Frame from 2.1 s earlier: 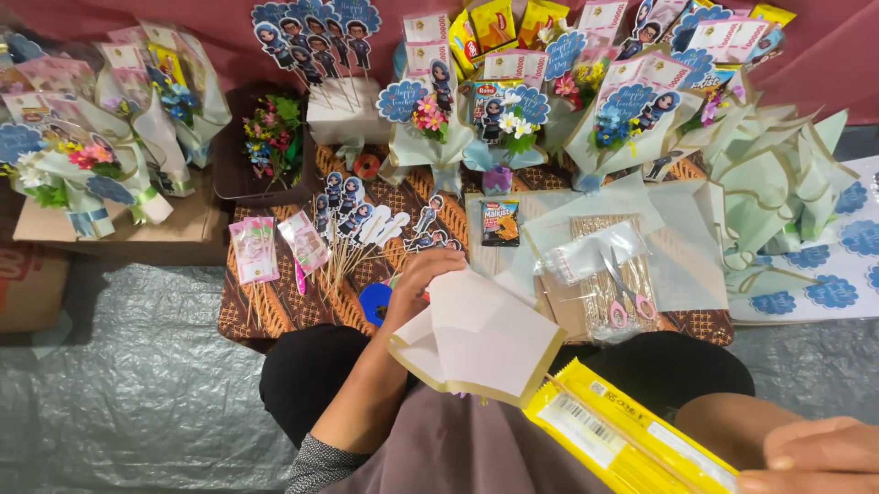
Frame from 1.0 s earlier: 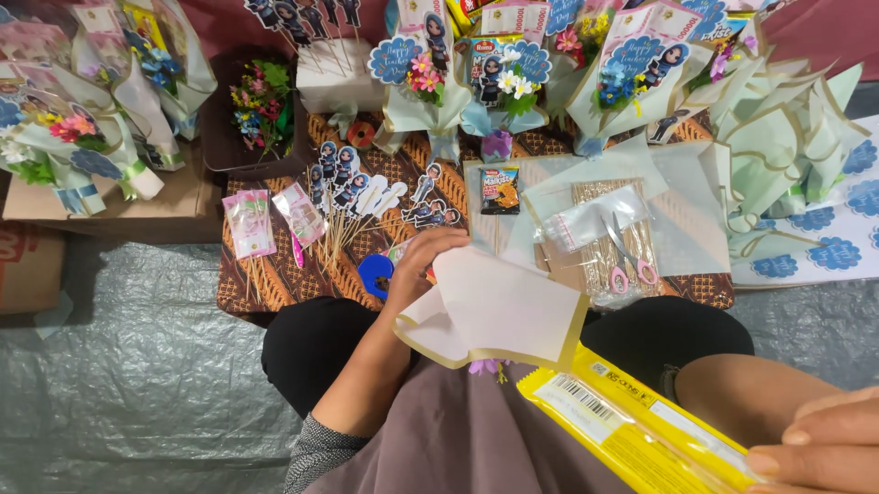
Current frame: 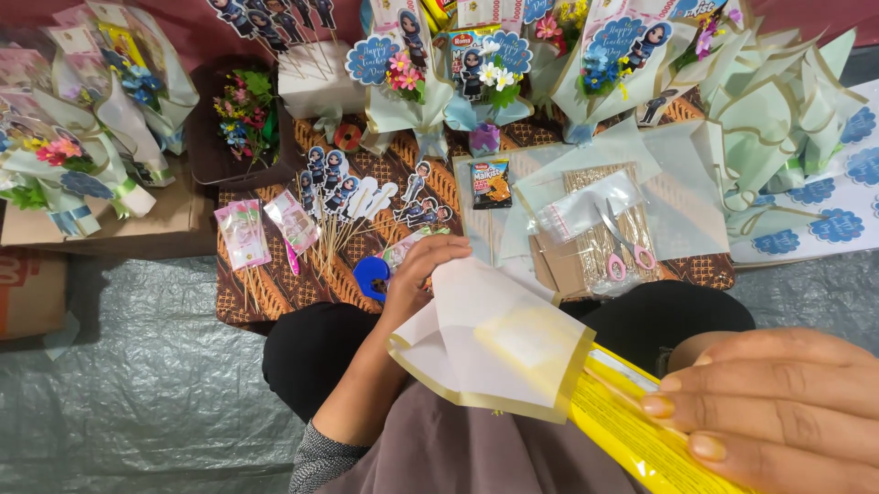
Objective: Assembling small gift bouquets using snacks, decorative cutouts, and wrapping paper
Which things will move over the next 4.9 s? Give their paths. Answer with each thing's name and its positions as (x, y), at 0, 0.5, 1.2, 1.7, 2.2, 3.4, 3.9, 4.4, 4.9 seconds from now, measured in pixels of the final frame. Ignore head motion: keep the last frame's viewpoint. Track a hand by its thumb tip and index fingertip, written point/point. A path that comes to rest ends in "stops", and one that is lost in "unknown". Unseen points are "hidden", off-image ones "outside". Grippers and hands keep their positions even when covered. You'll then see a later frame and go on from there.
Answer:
paper-wrapped bouquet with purple flowers: (488, 338) (487, 335) (487, 335) (487, 334) (487, 335) (487, 254) (432, 230) (265, 239) (193, 365)
yellow Nabati wafer packet: (611, 405) (601, 405) (598, 402) (599, 401) (599, 399) (523, 189) (418, 170) (205, 194) (112, 377)
left hand: (469, 292)/(470, 254) (467, 291)/(466, 255) (467, 292)/(467, 255) (468, 295)/(468, 255) (470, 294)/(469, 256) (474, 317)/(485, 285) (470, 289)/(458, 252) (333, 267)/(310, 253) (260, 342)/(240, 343)
right hand: (717, 478)/(710, 450) (694, 477)/(689, 452) (685, 473)/(679, 448) (687, 470)/(682, 449) (689, 474)/(679, 445) (519, 197)/(533, 159) (560, 110)/(568, 74) (458, 242)/(458, 233) (353, 251)/(352, 250)

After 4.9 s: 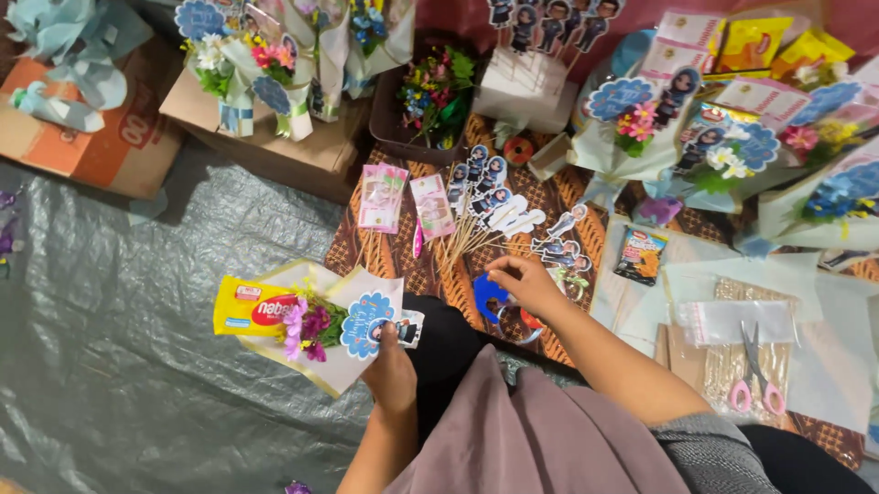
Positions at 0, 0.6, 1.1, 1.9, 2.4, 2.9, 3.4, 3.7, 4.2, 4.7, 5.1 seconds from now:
paper-wrapped bouquet with purple flowers: (327, 327) (359, 329) (392, 318) (595, 356) (604, 432) (611, 464) (621, 469) (640, 475) (636, 484) (640, 489) (641, 489)
yellow Nabati wafer packet: (258, 309) (301, 310) (351, 283) (621, 304) (610, 490) outside outside outside outside outside outside
pink banknote on a skewer: (431, 207) (432, 212) (531, 200) (727, 320) outside outside outside outside outside outside outside
left hand: (391, 330)/(374, 323) (410, 332)/(409, 326) (425, 329)/(415, 310) (595, 412)/(590, 368) (603, 407)/(613, 383) (613, 423)/(626, 402) (620, 426)/(633, 406) (636, 425)/(646, 408) (624, 433)/(640, 413) stops
right hand: (492, 274)/(488, 271) (425, 200)/(449, 197) (546, 196)/(557, 174) (714, 325)/(730, 312) outside outside outside outside outside outside outside

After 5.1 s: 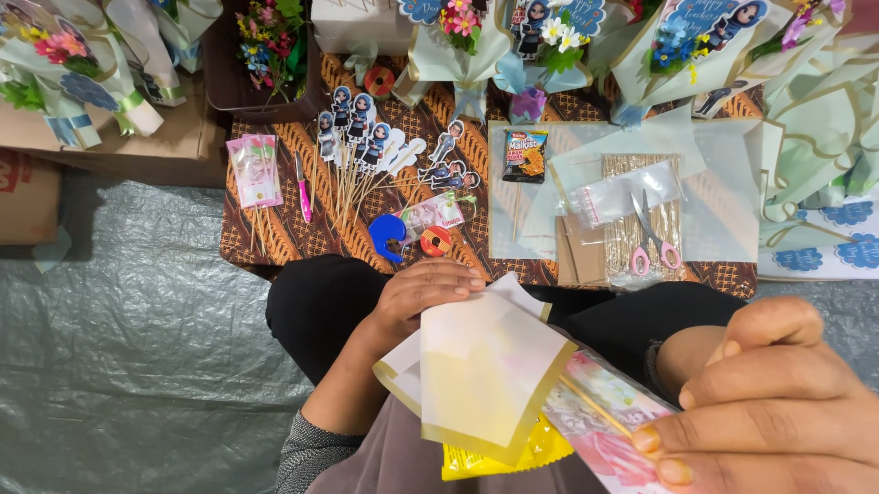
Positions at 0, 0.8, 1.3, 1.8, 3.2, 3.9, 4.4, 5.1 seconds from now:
paper-wrapped bouquet with purple flowers: (479, 365) (470, 272) (489, 273) (480, 263) (470, 273) (483, 280) (474, 276) (476, 274)
yellow Nabati wafer packet: (501, 438) (472, 208) (498, 205) (489, 194) (464, 235) (491, 251) (476, 230) (478, 217)
pink banknote on a skewer: (615, 425) (619, 203) (581, 184) (600, 174) (570, 173) (586, 180) (575, 200) (564, 187)
left hand: (467, 321)/(471, 297) (479, 323)/(477, 285) (495, 324)/(488, 280) (492, 318)/(479, 273) (442, 315)/(437, 284) (452, 319)/(450, 284) (486, 321)/(485, 278) (487, 338)/(488, 303)
right hand: (698, 470)/(668, 449) (621, 218)/(649, 203) (578, 180)/(601, 169) (588, 166)/(614, 152) (529, 227)/(562, 183) (532, 233)/(565, 190) (556, 258)/(583, 189) (552, 275)/(559, 235)

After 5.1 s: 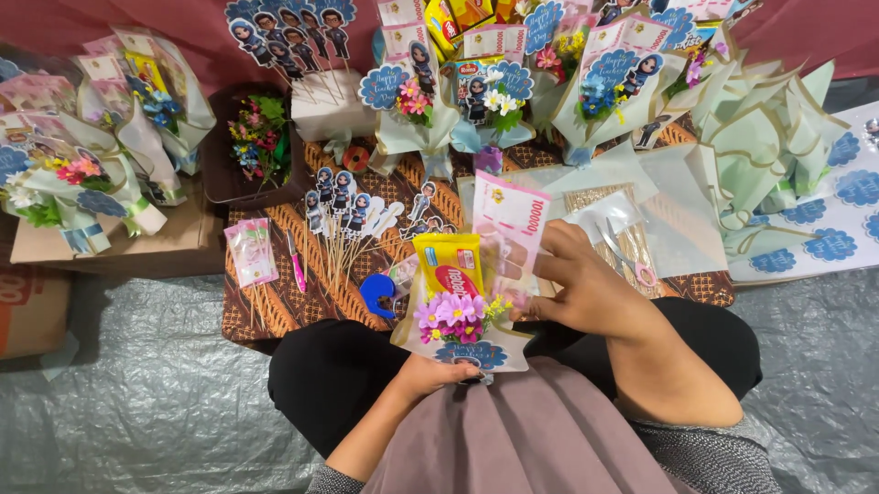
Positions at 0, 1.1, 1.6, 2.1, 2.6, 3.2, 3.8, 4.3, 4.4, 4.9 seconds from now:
paper-wrapped bouquet with purple flowers: (456, 321) (481, 316) (484, 325) (482, 321) (470, 302) (469, 303) (465, 302) (290, 297) (258, 313) (347, 349)
yellow Nabati wafer packet: (450, 269) (490, 265) (494, 274) (489, 266) (468, 245) (474, 252) (467, 250) (223, 276) (188, 302) (389, 381)
pink banknote on a skewer: (507, 233) (551, 232) (554, 244) (541, 247) (516, 236) (514, 233) (512, 235) (231, 237) (200, 256) (382, 333)
left hand: (475, 380)/(471, 346) (484, 374)/(474, 338) (488, 379)/(478, 345) (491, 379)/(480, 342) (481, 361)/(470, 325) (480, 351)/(464, 317) (478, 363)/(465, 323) (345, 312)/(311, 300) (321, 319)/(281, 312) (323, 337)/(321, 328)
right hand: (511, 309)/(511, 274) (550, 239)/(561, 226) (541, 248)/(552, 238) (524, 267)/(539, 260) (534, 247)/(541, 242) (508, 240)/(508, 233) (500, 250)/(505, 236) (484, 236)/(478, 224) (465, 245)/(459, 234) (371, 338)/(358, 306)

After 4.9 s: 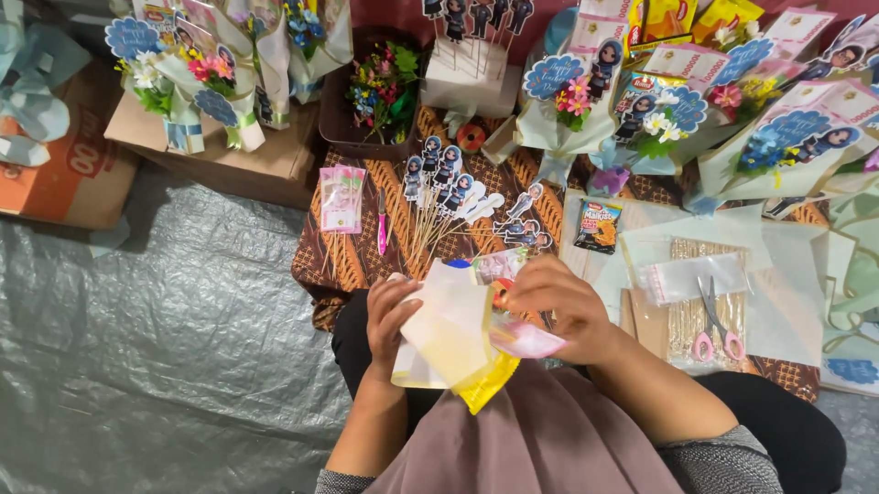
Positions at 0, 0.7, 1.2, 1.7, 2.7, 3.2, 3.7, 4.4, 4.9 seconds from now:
paper-wrapped bouquet with purple flowers: (445, 329) (482, 357) (483, 345) (499, 358) (538, 403) (539, 394) (527, 373) (535, 407) (543, 409)
yellow Nabati wafer packet: (481, 376) (504, 417) (488, 394) (499, 412) (569, 480) (554, 469) (535, 386) (552, 491) (558, 493)
pink banknote on a skewer: (525, 338) (583, 396) outside outside outside outside outside outside outside
left hand: (423, 309)/(426, 301) (478, 327)/(479, 312) (486, 325)/(479, 300) (506, 336)/(505, 301) (533, 365)/(536, 327) (534, 365)/(538, 328) (531, 361)/(537, 322) (534, 377)/(537, 336) (536, 367)/(542, 335)
right hand: (508, 337)/(508, 302) (582, 391)/(559, 384) outside outside outside outside outside outside outside

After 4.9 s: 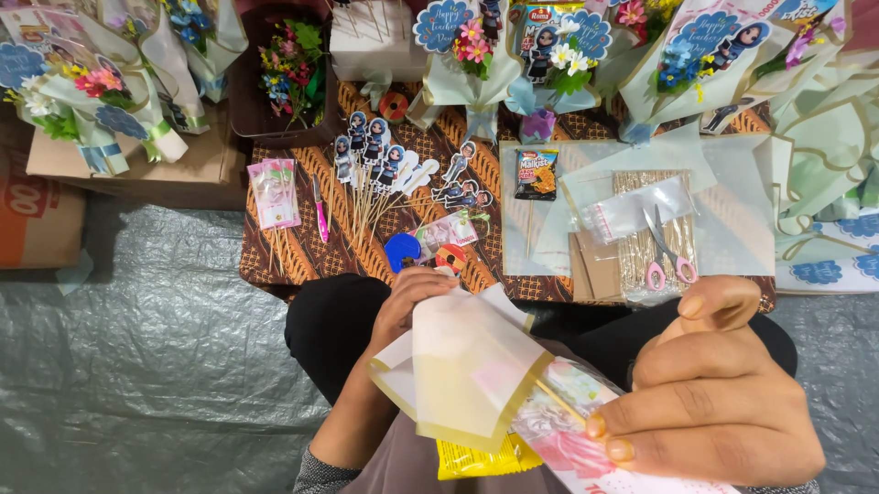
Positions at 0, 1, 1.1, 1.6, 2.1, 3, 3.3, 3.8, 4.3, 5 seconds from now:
paper-wrapped bouquet with purple flowers: (461, 362) (447, 372) (443, 370) (441, 364) (448, 364) (463, 371) (465, 371) (466, 372) (473, 284) (470, 259)
yellow Nabati wafer packet: (482, 440) (459, 452) (452, 448) (446, 433) (446, 431) (474, 445) (476, 448) (477, 448) (486, 230) (476, 201)
pink banknote on a skewer: (577, 425) (702, 449) (715, 449) (637, 439) (572, 435) (568, 436) (571, 436) (569, 436) (558, 187) (540, 180)
left hand: (452, 323)/(451, 291) (443, 323)/(439, 289) (441, 319)/(437, 288) (443, 318)/(440, 287) (449, 321)/(449, 290) (458, 330)/(452, 291) (460, 332)/(455, 292) (462, 333)/(456, 293) (482, 324)/(476, 290) (491, 317)/(477, 282)
right hand: (647, 452)/(624, 450) (840, 388)/(850, 386) (837, 412)/(853, 381) (781, 399)/(781, 438) (678, 480)/(641, 483) (654, 477)/(616, 484) (644, 476)/(627, 483) (647, 472)/(616, 481) (560, 205)/(573, 189) (535, 188)/(541, 175)

